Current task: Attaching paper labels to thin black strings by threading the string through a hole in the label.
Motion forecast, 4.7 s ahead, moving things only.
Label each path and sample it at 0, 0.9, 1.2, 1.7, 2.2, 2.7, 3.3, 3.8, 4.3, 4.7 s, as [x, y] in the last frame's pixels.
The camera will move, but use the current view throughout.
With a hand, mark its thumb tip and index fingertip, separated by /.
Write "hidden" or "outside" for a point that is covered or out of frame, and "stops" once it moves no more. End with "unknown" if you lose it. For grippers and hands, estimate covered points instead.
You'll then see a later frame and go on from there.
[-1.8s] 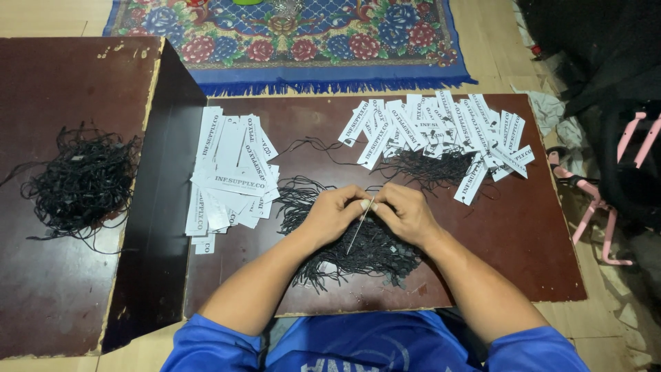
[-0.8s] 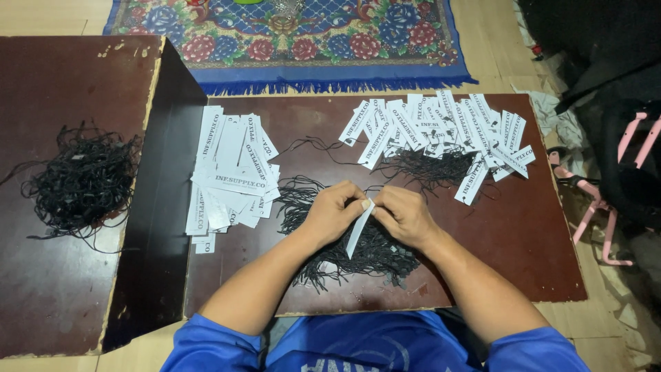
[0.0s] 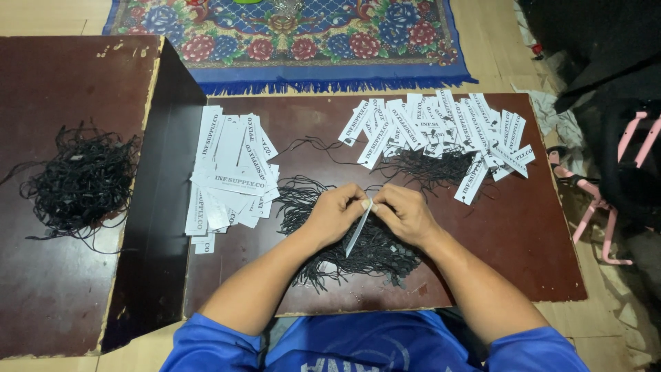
right hand: [374, 203]/[374, 209] [373, 205]/[374, 211] [372, 205]/[373, 211] [371, 203]/[374, 210] [373, 204]/[374, 209] [373, 204]/[375, 211] [373, 204]/[375, 210] [375, 202]/[374, 207] [374, 203]/[372, 207] [371, 208]/[372, 195]

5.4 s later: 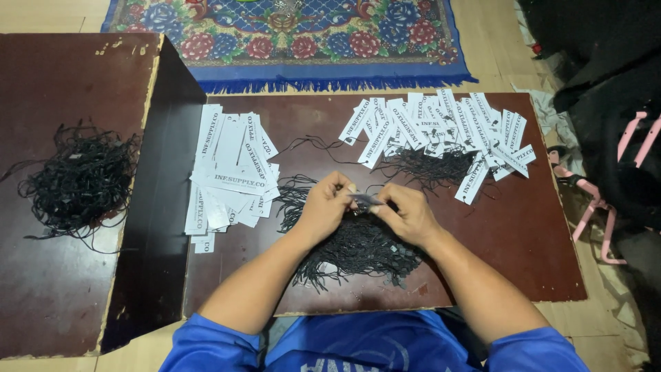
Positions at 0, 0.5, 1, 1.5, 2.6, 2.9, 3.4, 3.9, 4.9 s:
white printed paper label: [367, 199] [387, 176] [381, 182] [377, 185] [426, 147] [434, 141] [462, 127] [482, 125] [462, 131]
thin black string: [352, 203] [362, 195] [362, 195] [358, 192] [400, 184] [407, 181] [434, 178] [464, 168] hidden
left hand: [353, 187]/[353, 193] [342, 177]/[339, 182] [370, 207]/[365, 171] [367, 206]/[366, 183] [351, 189]/[354, 192] [350, 189]/[354, 192] [370, 219]/[377, 217] [360, 202]/[369, 197] [341, 180]/[346, 175]
right hand: [374, 206]/[382, 208] [383, 194]/[387, 195] [377, 199]/[382, 197] [374, 200]/[381, 200] [415, 170]/[415, 173] [423, 165]/[423, 169] [458, 151]/[458, 151] [495, 150]/[496, 136] [380, 204]/[380, 201]

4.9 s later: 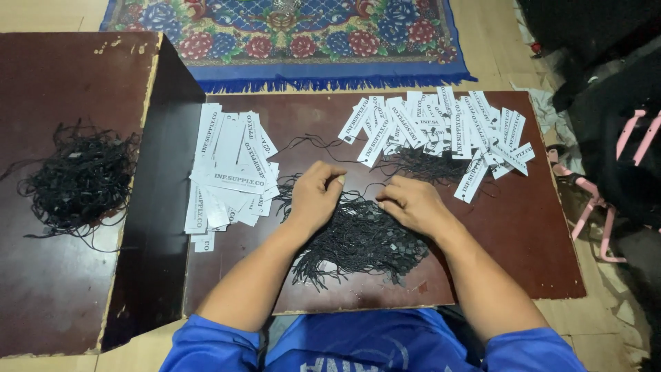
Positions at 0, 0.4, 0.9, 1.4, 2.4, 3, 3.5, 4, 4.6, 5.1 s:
thin black string: [374, 185] [374, 185] [373, 187] [372, 194] [373, 193] [371, 194] [370, 192] [374, 190] [390, 179] [375, 179]
left hand: [340, 179]/[345, 174] [358, 195]/[360, 190] [365, 205]/[365, 195] [372, 214]/[375, 190] [363, 196]/[364, 196] [365, 201]/[365, 200] [369, 202]/[369, 201] [363, 198]/[363, 198] [361, 197]/[362, 198] [353, 187]/[354, 187]
right hand: [380, 202]/[379, 199] [375, 205]/[383, 202] [381, 203]/[390, 203] [383, 200]/[380, 198] [392, 190]/[384, 193] [380, 201]/[377, 195] [376, 200]/[374, 206] [390, 186]/[386, 191] [429, 166]/[419, 167] [399, 182]/[391, 180]

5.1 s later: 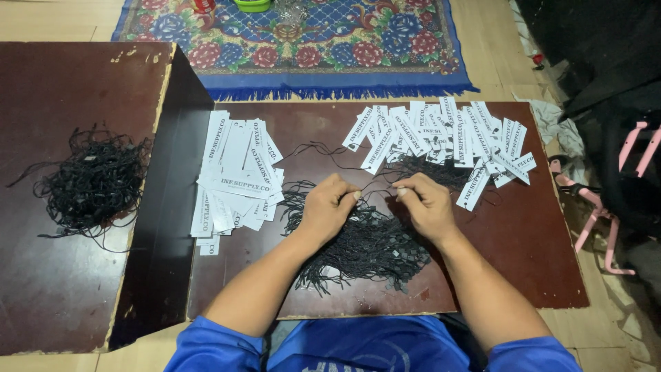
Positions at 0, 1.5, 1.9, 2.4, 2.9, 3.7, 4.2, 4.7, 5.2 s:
white printed paper label: [236, 151] [236, 151] [236, 151] [236, 151] [237, 146] [232, 146] [257, 140] [321, 160] [362, 182]
left hand: [356, 193]/[357, 193] [353, 190]/[351, 187] [293, 167]/[268, 146] [248, 161]/[233, 159] [248, 160]/[230, 156] [232, 150]/[230, 155] [254, 153]/[248, 133] [322, 172]/[322, 168] [356, 188]/[365, 175]
right hand: [401, 189]/[394, 188] [382, 202]/[382, 206] stops

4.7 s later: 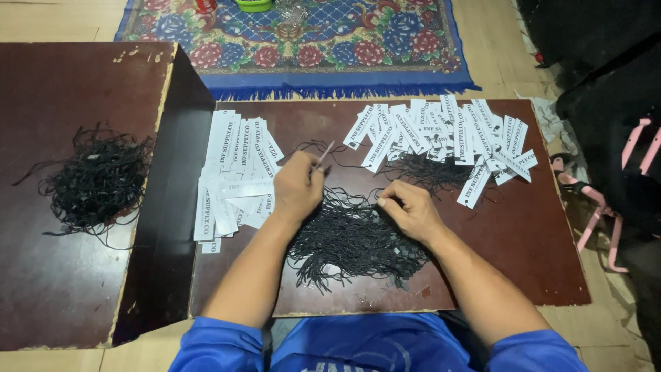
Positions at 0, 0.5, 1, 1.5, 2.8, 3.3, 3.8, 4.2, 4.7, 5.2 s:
white printed paper label: [321, 158] [360, 179] [361, 189] [367, 202] [368, 206] [366, 210] [364, 213] [359, 219] [368, 236] [367, 235]
left hand: [322, 170]/[322, 166] [357, 186]/[365, 172] [353, 188]/[364, 180] [366, 202]/[377, 185] [373, 205]/[381, 190] [371, 206]/[376, 195] [371, 209]/[376, 198] [373, 210]/[376, 201] [370, 208]/[371, 207] [370, 205]/[371, 205]

